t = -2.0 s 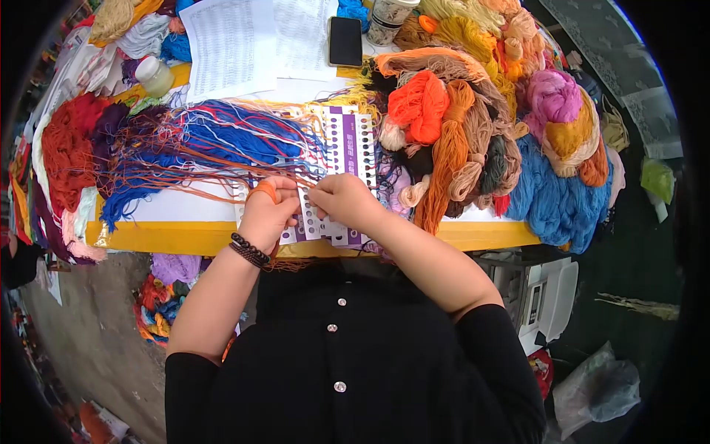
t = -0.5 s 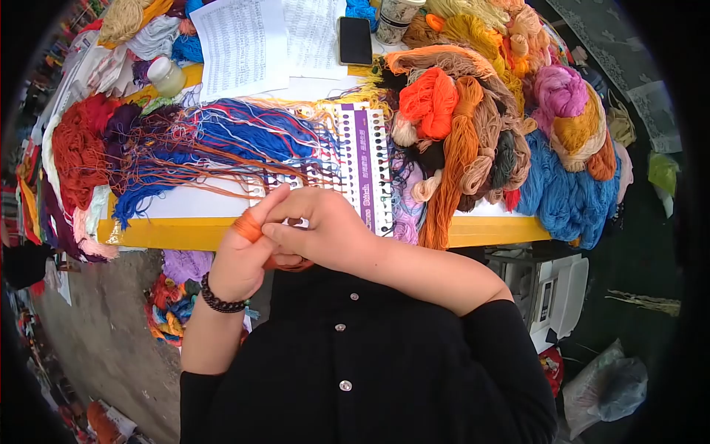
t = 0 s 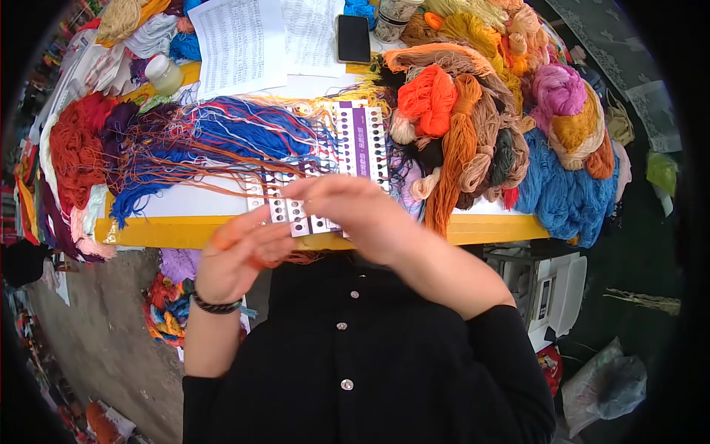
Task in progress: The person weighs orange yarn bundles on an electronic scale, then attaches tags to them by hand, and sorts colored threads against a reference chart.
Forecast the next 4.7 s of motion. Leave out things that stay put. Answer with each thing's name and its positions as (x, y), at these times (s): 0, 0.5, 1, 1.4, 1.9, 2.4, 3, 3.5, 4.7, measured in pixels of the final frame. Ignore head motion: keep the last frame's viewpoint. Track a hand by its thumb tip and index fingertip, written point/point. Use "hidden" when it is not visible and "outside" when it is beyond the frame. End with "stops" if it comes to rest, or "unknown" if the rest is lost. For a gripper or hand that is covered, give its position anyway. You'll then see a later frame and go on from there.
thin orange thread bundle: (227, 238) (199, 220) (294, 181) (291, 183) (287, 180) (284, 182) (219, 215) (258, 233) (165, 252)
left hand: (250, 244)/(266, 200) (210, 209)/(220, 196) (332, 192)/(324, 179) (324, 200)/(316, 183) (323, 194)/(317, 180) (319, 195)/(317, 169) (237, 201)/(252, 177) (290, 236)/(298, 191) (138, 233)/(149, 217)
right hand: (316, 202)/(310, 207) (441, 158)/(440, 150) (341, 195)/(339, 203) (337, 191)/(336, 200) (333, 191)/(337, 197) (343, 186)/(341, 185) (310, 203)/(312, 199) (283, 232)/(281, 237) (564, 135)/(564, 128)

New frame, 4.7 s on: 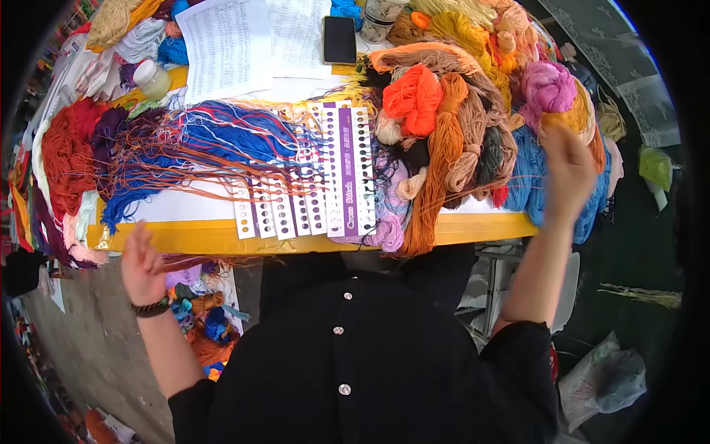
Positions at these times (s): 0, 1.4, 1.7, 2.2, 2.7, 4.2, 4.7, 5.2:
thin orange thread bundle: (155, 258) (288, 180) (277, 180) (245, 177) (223, 215) (292, 185) (297, 180) (303, 186)
white and purple thread card: (348, 169) (348, 169) (348, 169) (348, 169) (348, 169) (351, 160) (347, 157) (347, 152)
left hand: (128, 238)/(139, 223) (322, 189)/(317, 175) (314, 186)/(308, 172) (276, 174)/(275, 160) (243, 206)/(256, 182) (319, 185)/(324, 184) (330, 190)/(324, 176) (342, 201)/(340, 174)
right hand: (551, 132)/(552, 125) (334, 187)/(336, 199) (340, 186)/(337, 187) (333, 194)/(334, 186) (311, 205)/(312, 195) (348, 191)/(344, 199) (339, 186)/(345, 198) (353, 182)/(351, 180)

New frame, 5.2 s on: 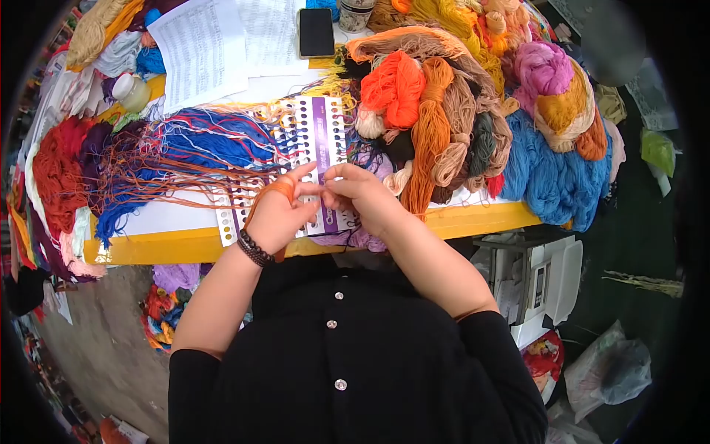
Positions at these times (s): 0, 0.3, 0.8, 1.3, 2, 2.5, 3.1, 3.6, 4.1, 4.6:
thin orange thread bundle: (278, 191) (187, 222) (200, 335) (143, 354) (133, 353) (190, 339) (166, 421) hidden hidden hidden
large orange yarn skein: (430, 129) (430, 129) (430, 129) (430, 129) (430, 129) (430, 129) (430, 129) (430, 129) (430, 129) (440, 144)
left hand: (319, 204)/(317, 175) (180, 182)/(190, 164) (225, 354)/(244, 369) (136, 338)/(141, 333) (126, 359)/(105, 340) (194, 349)/(193, 334) (163, 429)/(161, 427) (242, 340)/(232, 341) (260, 306)/(260, 303) (230, 307)/(227, 300)
right hand: (331, 182)/(328, 180) (315, 199)/(315, 190) (224, 344)/(163, 310) (124, 379)/(139, 389) (140, 354)/(142, 354) (182, 348)/(168, 339) (184, 305)/(182, 301) (207, 288)/(203, 284) (308, 219)/(310, 202) (451, 105)/(457, 95)

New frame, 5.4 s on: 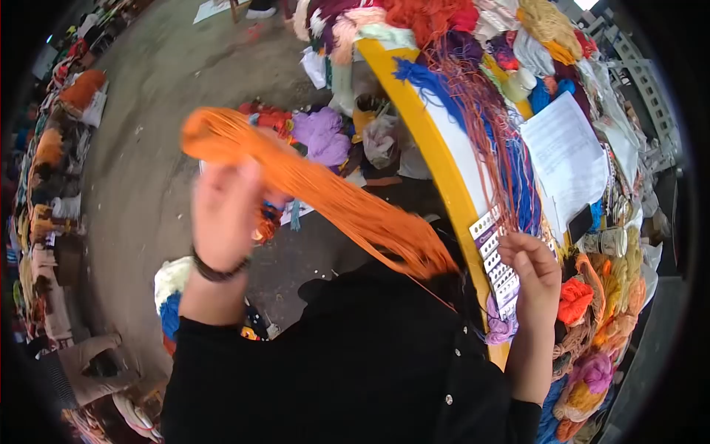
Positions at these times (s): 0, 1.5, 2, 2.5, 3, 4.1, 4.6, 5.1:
large orange yarn skein: (305, 183) (254, 192) (264, 189) (264, 189) hidden hidden hidden hidden
left hand: (248, 161)/(270, 141) (207, 224)/(207, 232) (265, 237)/(267, 239) (396, 205)/(403, 202) (489, 239)/(494, 239) (549, 341)/(556, 335) (561, 350)/(568, 341) (551, 351)/(561, 342)
right hand: (516, 255)/(513, 238) (495, 230)/(488, 226) (501, 248)/(496, 243) (486, 299)/(485, 292) (499, 342)/(511, 340) (557, 379)/(563, 386) (546, 376)/(559, 372) (539, 366)/(547, 362)

